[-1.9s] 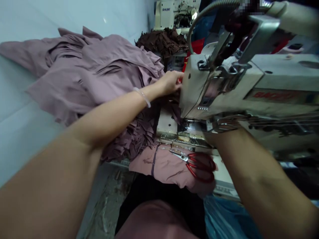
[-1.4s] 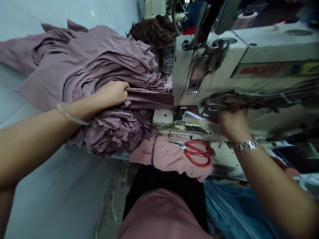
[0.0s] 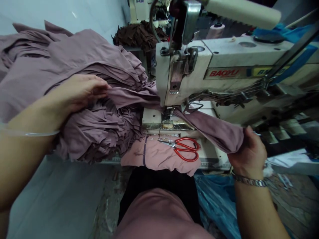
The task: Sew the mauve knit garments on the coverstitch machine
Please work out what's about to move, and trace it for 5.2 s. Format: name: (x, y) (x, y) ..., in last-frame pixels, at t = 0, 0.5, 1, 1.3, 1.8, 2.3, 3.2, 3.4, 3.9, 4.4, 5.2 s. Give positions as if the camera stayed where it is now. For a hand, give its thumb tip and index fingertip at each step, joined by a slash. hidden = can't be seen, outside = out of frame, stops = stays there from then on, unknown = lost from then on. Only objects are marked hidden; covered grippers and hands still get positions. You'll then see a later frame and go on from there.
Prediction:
mauve knit garment piece: (182, 116) (176, 121) (169, 121) (172, 125) (172, 123) (172, 120) (168, 118) (169, 117) (169, 117) (168, 115) (169, 113)
left hand: (107, 85)/(109, 88) (135, 113)/(135, 114) (164, 141)/(166, 129) (160, 129)/(167, 124) (155, 125)/(164, 127) (155, 133)/(164, 123) (160, 131)/(165, 123) (160, 131)/(166, 122) (160, 131)/(165, 122) (160, 130)/(165, 124) (163, 126)/(165, 121)
right hand: (247, 126)/(240, 129) (174, 140)/(172, 124) (179, 136)/(173, 126) (183, 134)/(179, 124) (183, 136)/(179, 125) (175, 137)/(172, 124) (169, 135)/(166, 126) (168, 134)/(166, 126) (169, 132)/(167, 122) (169, 130)/(165, 123) (170, 125)/(166, 121)

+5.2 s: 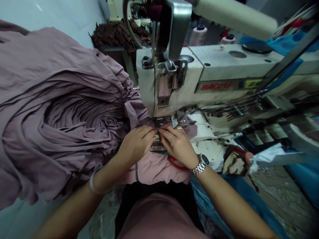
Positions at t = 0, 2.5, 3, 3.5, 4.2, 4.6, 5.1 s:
mauve knit garment piece: hidden hidden (179, 121) (180, 128) (164, 133) stops

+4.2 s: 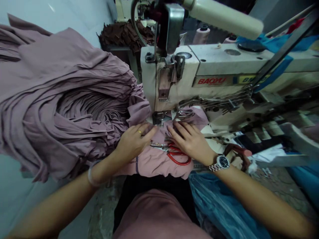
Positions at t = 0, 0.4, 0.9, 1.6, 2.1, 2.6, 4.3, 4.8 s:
mauve knit garment piece: (163, 127) (163, 128) (163, 127) (162, 124) (162, 122) (162, 120) (139, 107) (139, 107)
left hand: (150, 137)/(156, 129) (152, 141)/(155, 139) (153, 139)/(158, 128) (153, 138)/(158, 128) (152, 137)/(157, 127) (152, 136)/(157, 131) (106, 78)/(104, 67) (132, 64)/(130, 65)
right hand: (174, 139)/(168, 128) (171, 141)/(166, 130) (170, 141)/(166, 132) (162, 139)/(159, 132) (162, 137)/(158, 127) (163, 137)/(159, 131) unknown

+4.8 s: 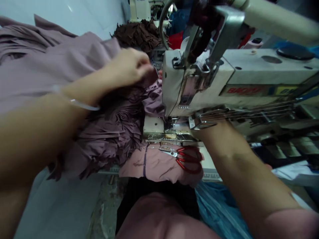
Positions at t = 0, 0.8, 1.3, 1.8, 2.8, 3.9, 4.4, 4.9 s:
mauve knit garment piece: (149, 76) (191, 125) (168, 127) (176, 133) (170, 132) (172, 128) stops
left hand: (150, 67)/(147, 67) (117, 100)/(109, 103) (167, 153)/(174, 135) (170, 142)/(176, 134) (160, 146)/(166, 137) (164, 144)/(170, 134) (163, 141)/(169, 131) (164, 142)/(168, 138)

